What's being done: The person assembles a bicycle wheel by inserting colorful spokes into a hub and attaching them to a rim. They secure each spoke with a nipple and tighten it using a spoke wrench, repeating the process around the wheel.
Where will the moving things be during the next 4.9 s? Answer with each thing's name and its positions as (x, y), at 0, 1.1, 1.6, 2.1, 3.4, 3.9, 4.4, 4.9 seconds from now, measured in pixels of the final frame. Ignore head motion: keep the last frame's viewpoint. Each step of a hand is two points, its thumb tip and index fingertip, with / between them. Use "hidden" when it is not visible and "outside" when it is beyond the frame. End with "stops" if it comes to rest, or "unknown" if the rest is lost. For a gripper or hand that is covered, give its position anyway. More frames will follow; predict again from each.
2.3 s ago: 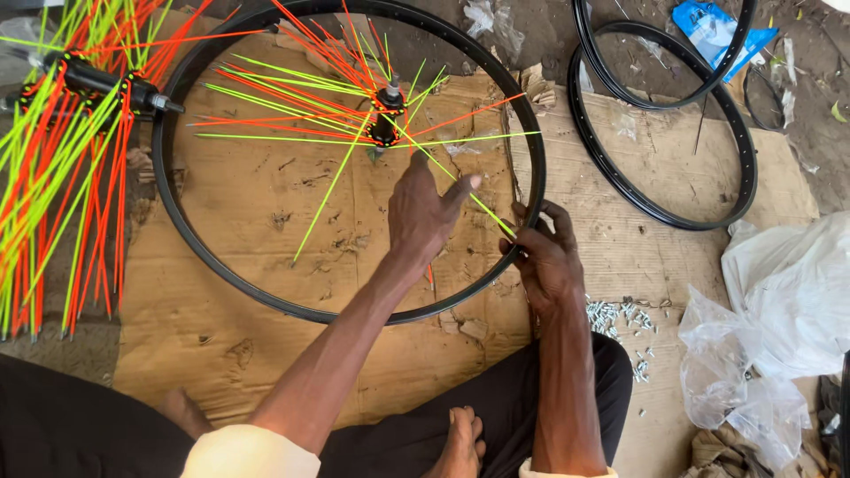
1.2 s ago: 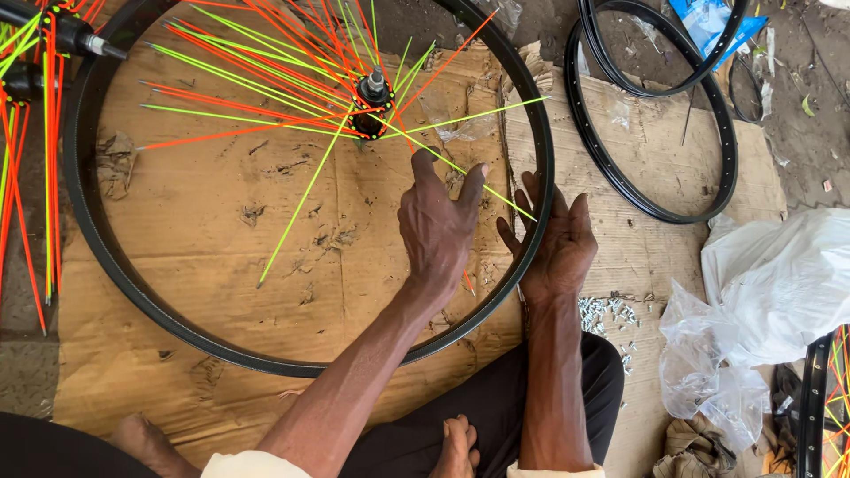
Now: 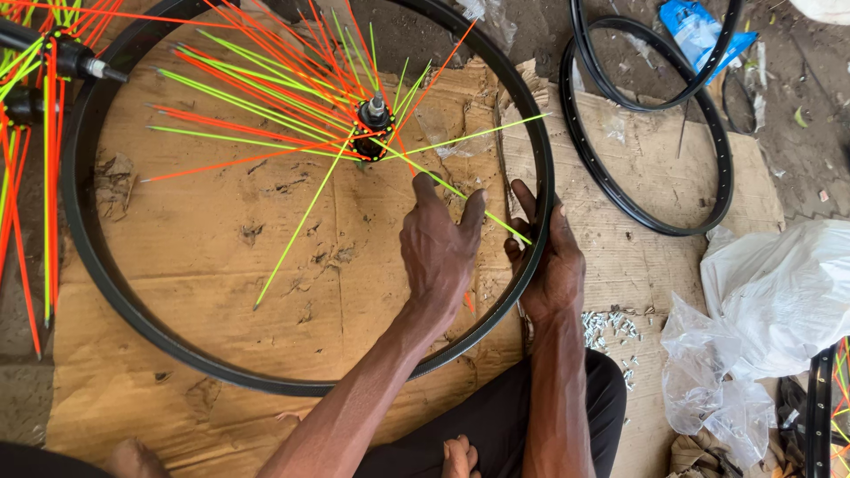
handful of silver spoke nipples: (602, 327) (602, 327) (602, 327) (602, 327) (616, 348) (660, 322) (549, 266) hidden
left hand: (482, 194)/(442, 195) (464, 249)/(463, 257) (491, 253)/(474, 258) (504, 254)/(497, 264) (482, 223)/(472, 231) (482, 227)/(472, 237) (477, 227)/(468, 237) (473, 227)/(464, 238)
right hand: (561, 208)/(540, 192) (534, 240)/(534, 233) (538, 239)/(541, 235) (538, 233)/(539, 217) (594, 353)/(593, 347) (656, 286)/(651, 285) (530, 223)/(532, 218) (526, 194)/(505, 202)

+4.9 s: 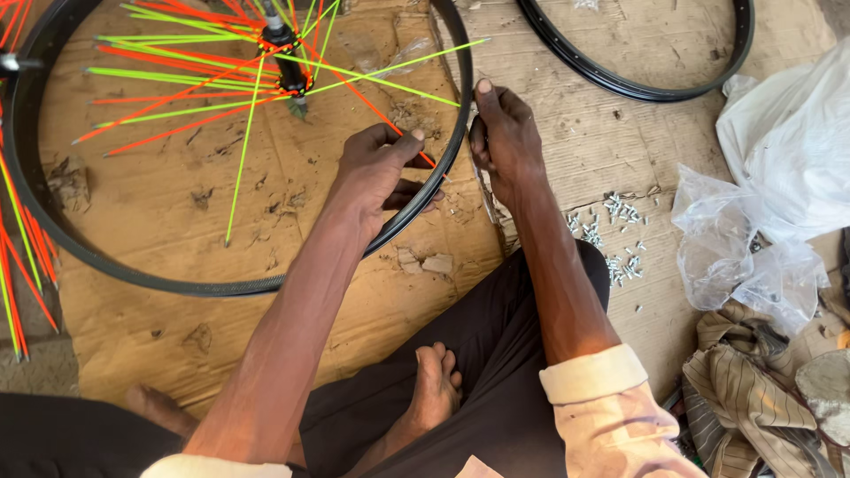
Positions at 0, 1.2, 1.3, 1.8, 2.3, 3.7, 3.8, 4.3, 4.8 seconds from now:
black bicycle wheel rim: (239, 113) (236, 93) (240, 98) (246, 104) (246, 103) (261, 84) (266, 80) (265, 94) (256, 84)
black hub with loose neon spokes: (287, 58) (285, 39) (289, 45) (293, 55) (295, 48) (304, 20) (304, 20) (306, 32) (297, 30)
handful of silver spoke nipples: hidden (501, 175) (495, 202) (477, 221) (477, 219) (451, 216) (458, 215) (457, 216) (449, 208)
left hand: (420, 129)/(420, 145) (426, 126)/(423, 137) (422, 124)/(420, 136) (429, 138)/(423, 146) (433, 135)/(425, 143) (409, 106)/(406, 110) (358, 82)/(342, 59) (269, 58)/(263, 51) (304, 60)/(281, 62)
right hand: (480, 82)/(464, 97) (509, 155)/(494, 143) (499, 173)/(496, 159) (477, 186)/(468, 175) (468, 184)/(474, 179) (449, 161)/(430, 184) (455, 158)/(434, 181) (453, 160)/(438, 188) (438, 168)/(437, 186)

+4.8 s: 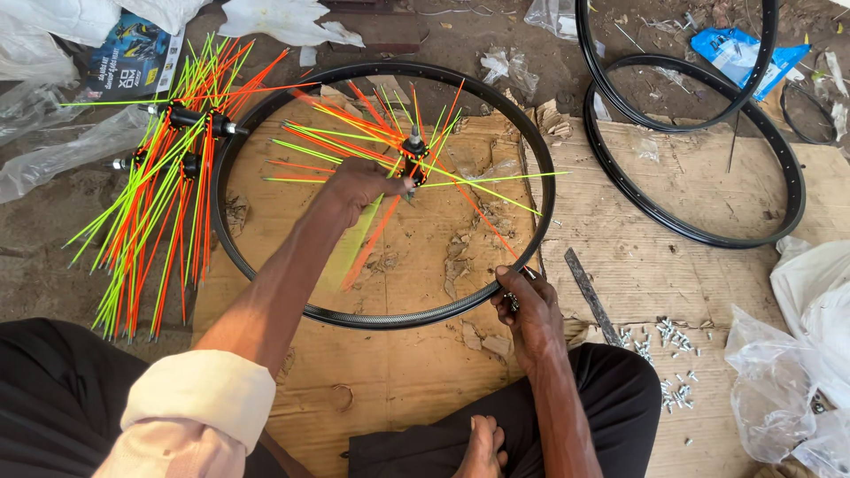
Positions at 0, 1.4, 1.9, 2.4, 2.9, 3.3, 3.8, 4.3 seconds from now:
black bicycle wheel rim: (382, 194) (377, 202) (377, 203) (374, 194) (369, 208) stops
handful of silver spoke nipples: (511, 303) (557, 273) (558, 271) (559, 266) (560, 296) (560, 287) (555, 281) (555, 280)
left hand: (414, 180)/(397, 180) (513, 227)/(503, 234) (514, 231)/(504, 239) (527, 226)/(519, 235) (521, 230)/(515, 241) (521, 228)/(514, 241) (518, 226)/(511, 238) (514, 225)/(509, 240)
right hand: (504, 270)/(502, 284) (560, 235)/(553, 242) (559, 237)/(554, 243) (571, 247)/(557, 239) (565, 254)/(560, 260) (560, 259)/(561, 254) (555, 244)/(545, 241) (549, 251)/(550, 243)

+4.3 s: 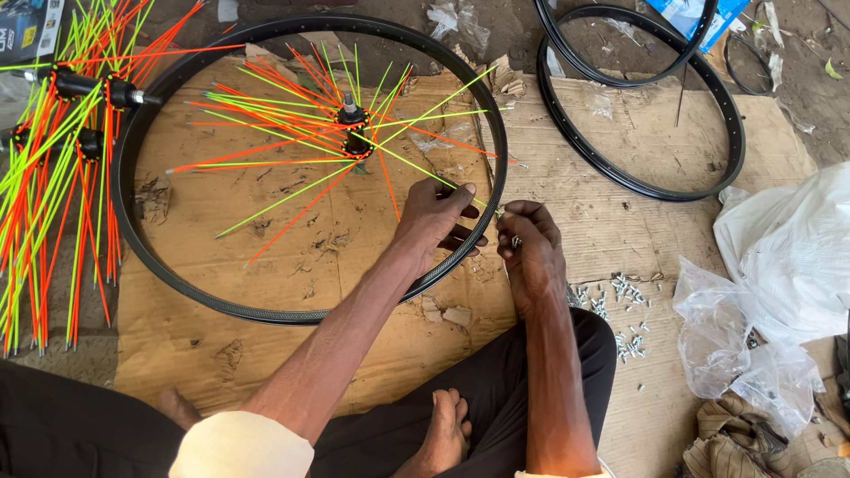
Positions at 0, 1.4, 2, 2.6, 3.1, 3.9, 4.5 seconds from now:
black bicycle wheel rim: (309, 170) (330, 160) (327, 155) (322, 156) (321, 156) (338, 148) (342, 148)
black hub with loose neon spokes: (355, 131) (352, 124) (356, 128) (353, 128) (355, 125) (359, 112) (353, 122)
handful of silver spoke nipples: (514, 242) (525, 250) (515, 252) (506, 252) (500, 253) hidden hidden
left hand: (471, 186)/(466, 202) (485, 195)/(474, 204) (485, 189)/(478, 204) (484, 191)/(477, 207) (481, 193)/(475, 208) (356, 177)/(339, 124) (424, 192)/(407, 190)
right hand: (508, 212)/(508, 204) (532, 216)/(528, 218) (512, 226)/(514, 221) (503, 226)/(503, 218) (513, 211)/(494, 215) (479, 213)/(483, 226) (490, 208)/(486, 216)

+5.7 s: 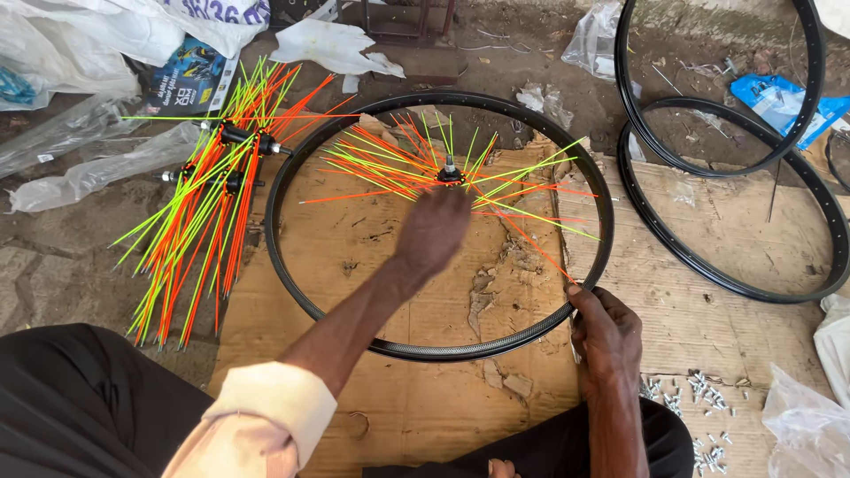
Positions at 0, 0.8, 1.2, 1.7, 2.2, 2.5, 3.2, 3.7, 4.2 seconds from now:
black bicycle wheel rim: (440, 224) (435, 220) (437, 222) (407, 245) (413, 245) (415, 248) (412, 247) (410, 252) (402, 258)
black hub with loose neon spokes: (450, 183) (444, 190) (448, 187) (416, 206) (419, 213) (422, 211) (427, 223) stops
handful of silver spoke nipples: hidden hidden hidden hidden hidden hidden hidden (598, 308) (608, 346)
left hand: (450, 222)/(461, 198) (415, 197)/(422, 179) (438, 150)/(453, 173) (402, 188)/(410, 192) (438, 232)/(430, 240) (407, 236)/(417, 236) (552, 310)/(545, 300) (541, 293)/(544, 307) (544, 288)/(534, 294)
right hand: (574, 291)/(568, 295) (574, 289)/(565, 301) (578, 290)/(568, 296) (584, 268)/(579, 273) (585, 267)/(574, 260) (585, 266)/(580, 271) (590, 272)/(579, 272) (597, 272)/(588, 279) (619, 329)/(616, 317)

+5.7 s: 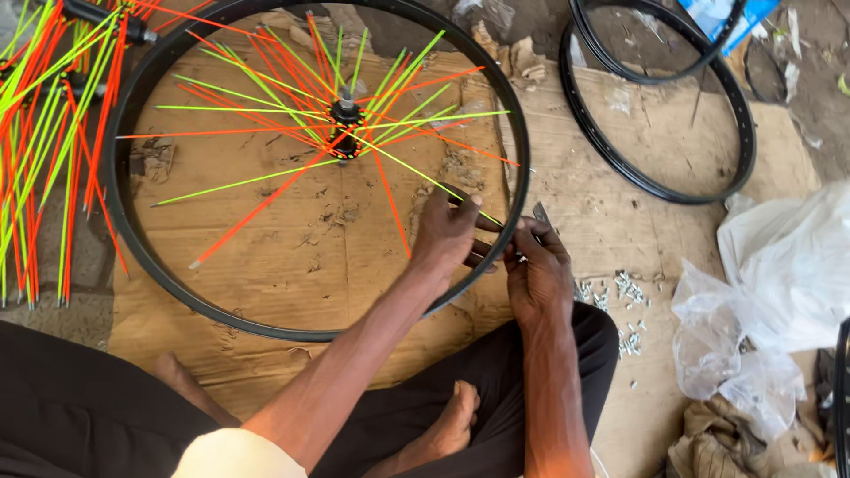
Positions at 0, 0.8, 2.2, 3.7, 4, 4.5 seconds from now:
black bicycle wheel rim: (316, 162) (315, 164) (313, 179) (314, 165) (315, 168) (328, 160)
handful of silver spoke nipples: (521, 256) (522, 251) (518, 258) hidden hidden (509, 243)
left hand: (481, 192)/(471, 197) (487, 188)/(480, 206) (487, 207)/(478, 219) (468, 183)/(469, 217) (458, 180)/(467, 220) (431, 244)/(430, 242)
right hand: (524, 225)/(525, 224) (525, 217)/(523, 215) (513, 225)/(511, 222) (514, 218)/(506, 222) (520, 212)/(501, 223) (513, 204)/(495, 221)

